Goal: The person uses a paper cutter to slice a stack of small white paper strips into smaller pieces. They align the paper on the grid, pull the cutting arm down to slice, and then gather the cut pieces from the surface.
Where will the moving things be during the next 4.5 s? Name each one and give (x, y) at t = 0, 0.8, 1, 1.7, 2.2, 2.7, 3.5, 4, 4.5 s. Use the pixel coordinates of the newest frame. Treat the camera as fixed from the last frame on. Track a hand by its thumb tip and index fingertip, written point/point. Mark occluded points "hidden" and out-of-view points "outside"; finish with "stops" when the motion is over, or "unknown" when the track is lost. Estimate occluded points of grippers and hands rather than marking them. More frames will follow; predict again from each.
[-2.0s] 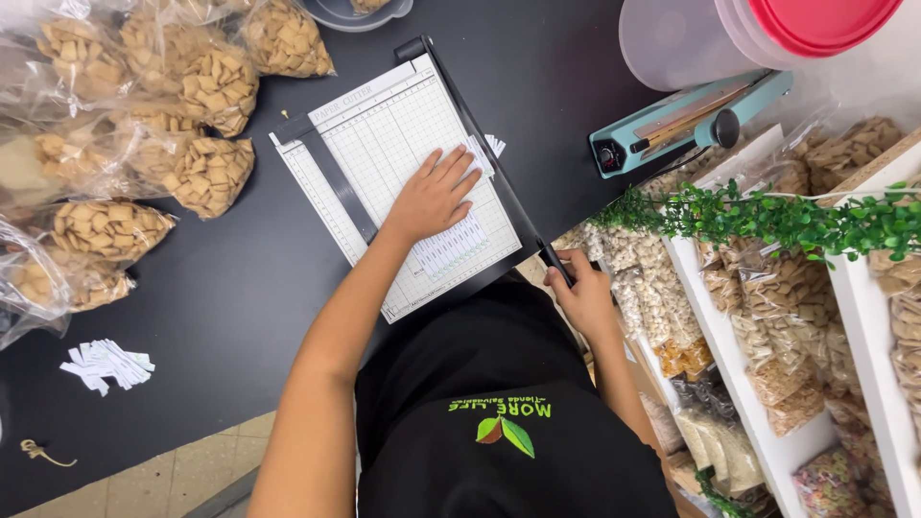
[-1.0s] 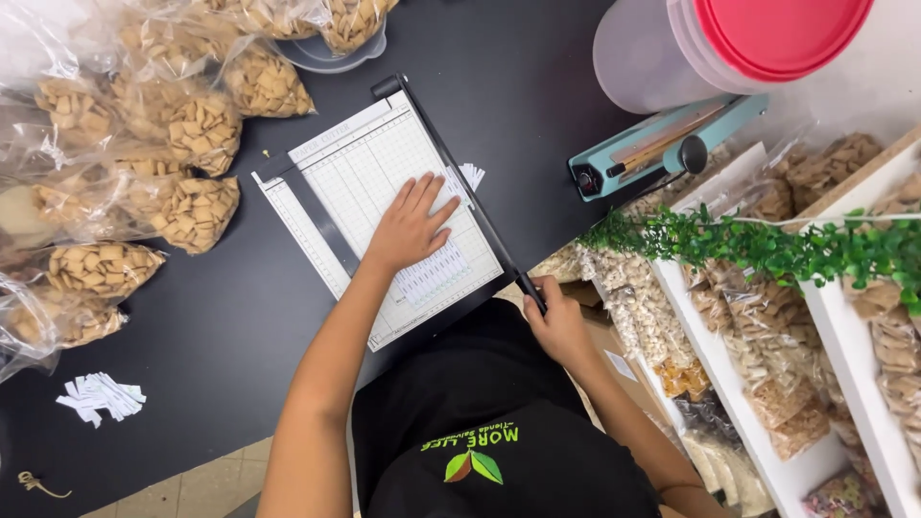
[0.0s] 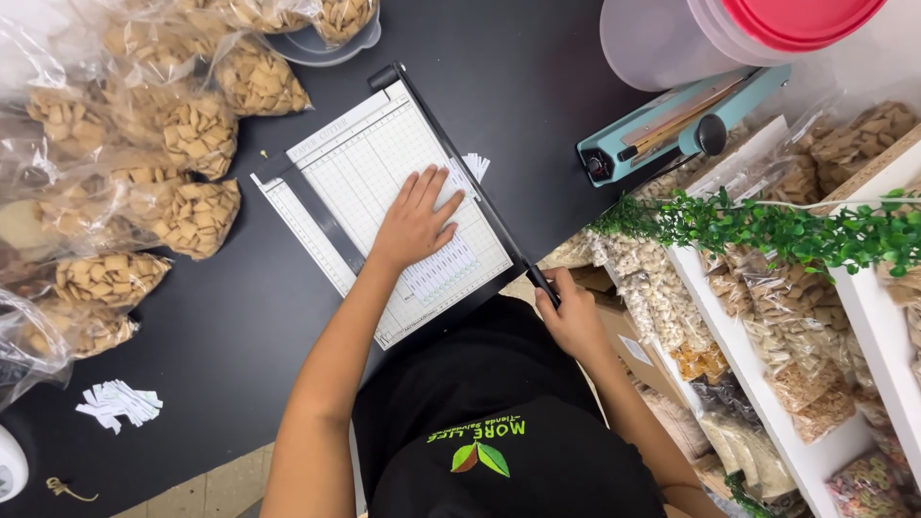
right hand: (543, 295)/(544, 281) (543, 291)/(543, 278) (542, 293)/(543, 278) (542, 291)/(543, 277) (543, 290)/(544, 277) (543, 291)/(544, 277) (540, 289)/(542, 276) (528, 284)/(530, 272) (546, 299)/(544, 274)

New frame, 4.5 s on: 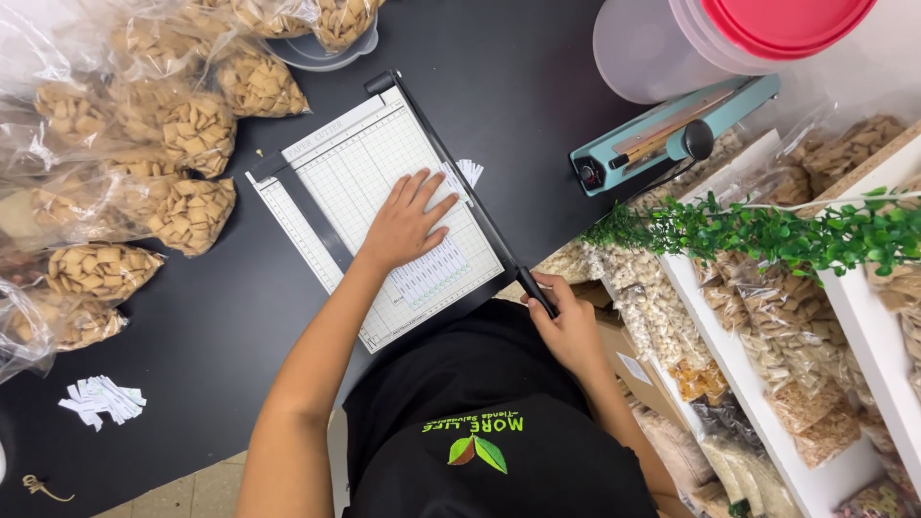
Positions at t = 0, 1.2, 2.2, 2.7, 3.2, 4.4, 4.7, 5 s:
left hand: (449, 227)/(457, 196) (450, 226)/(459, 192) (450, 227)/(460, 192) (451, 226)/(460, 192) (450, 226)/(459, 193) (457, 227)/(466, 199) (462, 243)/(462, 221) (464, 230)/(465, 218)
right hand: (534, 302)/(533, 277) (530, 303)/(534, 278) (531, 299)/(535, 276) (532, 299)/(533, 277) (532, 297)/(531, 278) (519, 289)/(520, 272) stops

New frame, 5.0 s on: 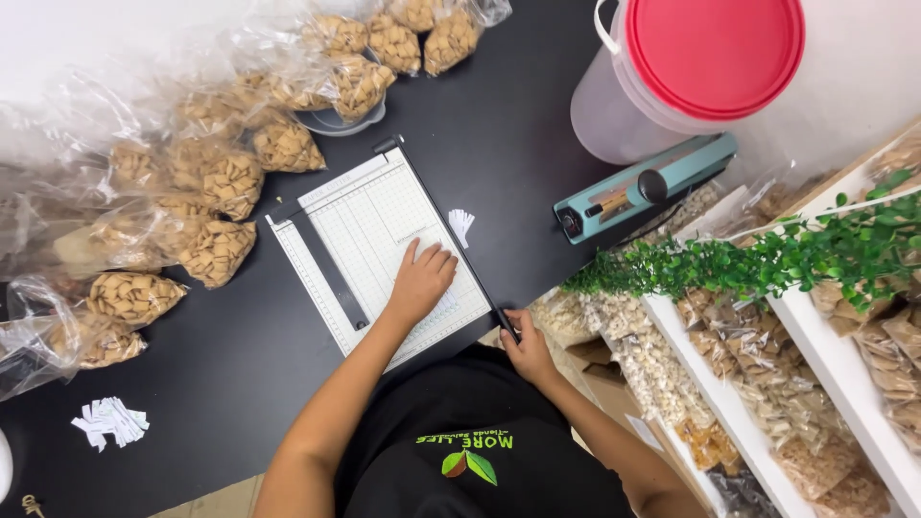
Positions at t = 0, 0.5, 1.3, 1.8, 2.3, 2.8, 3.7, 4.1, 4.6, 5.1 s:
narrow white printed paper piece: (455, 232) (465, 233) (470, 249) stops
white printed label sheet: hidden hidden (423, 297) (411, 253) (419, 240) (422, 235) stops
left hand: (453, 271)/(455, 260) (459, 221)/(463, 219) (423, 339)/(423, 315) (419, 284)/(421, 260) (430, 262)/(436, 245) (435, 266)/(438, 243) stops

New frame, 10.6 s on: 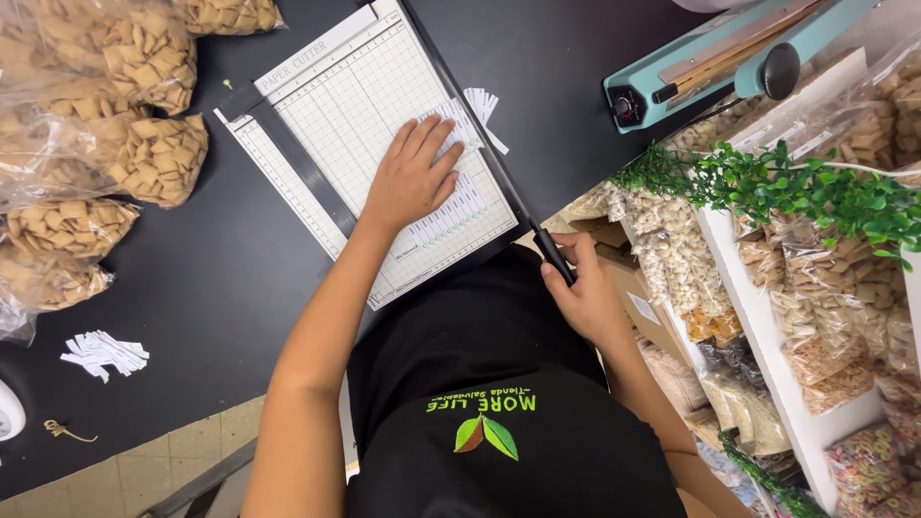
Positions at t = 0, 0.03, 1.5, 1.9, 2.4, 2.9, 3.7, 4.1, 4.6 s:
right hand: (549, 265)/(556, 240) (549, 265)/(556, 240) (553, 261)/(558, 239) (552, 262)/(557, 240) (554, 260)/(557, 240) (551, 263)/(558, 240) (550, 263)/(557, 240) (537, 250)/(543, 232) (553, 266)/(553, 238)

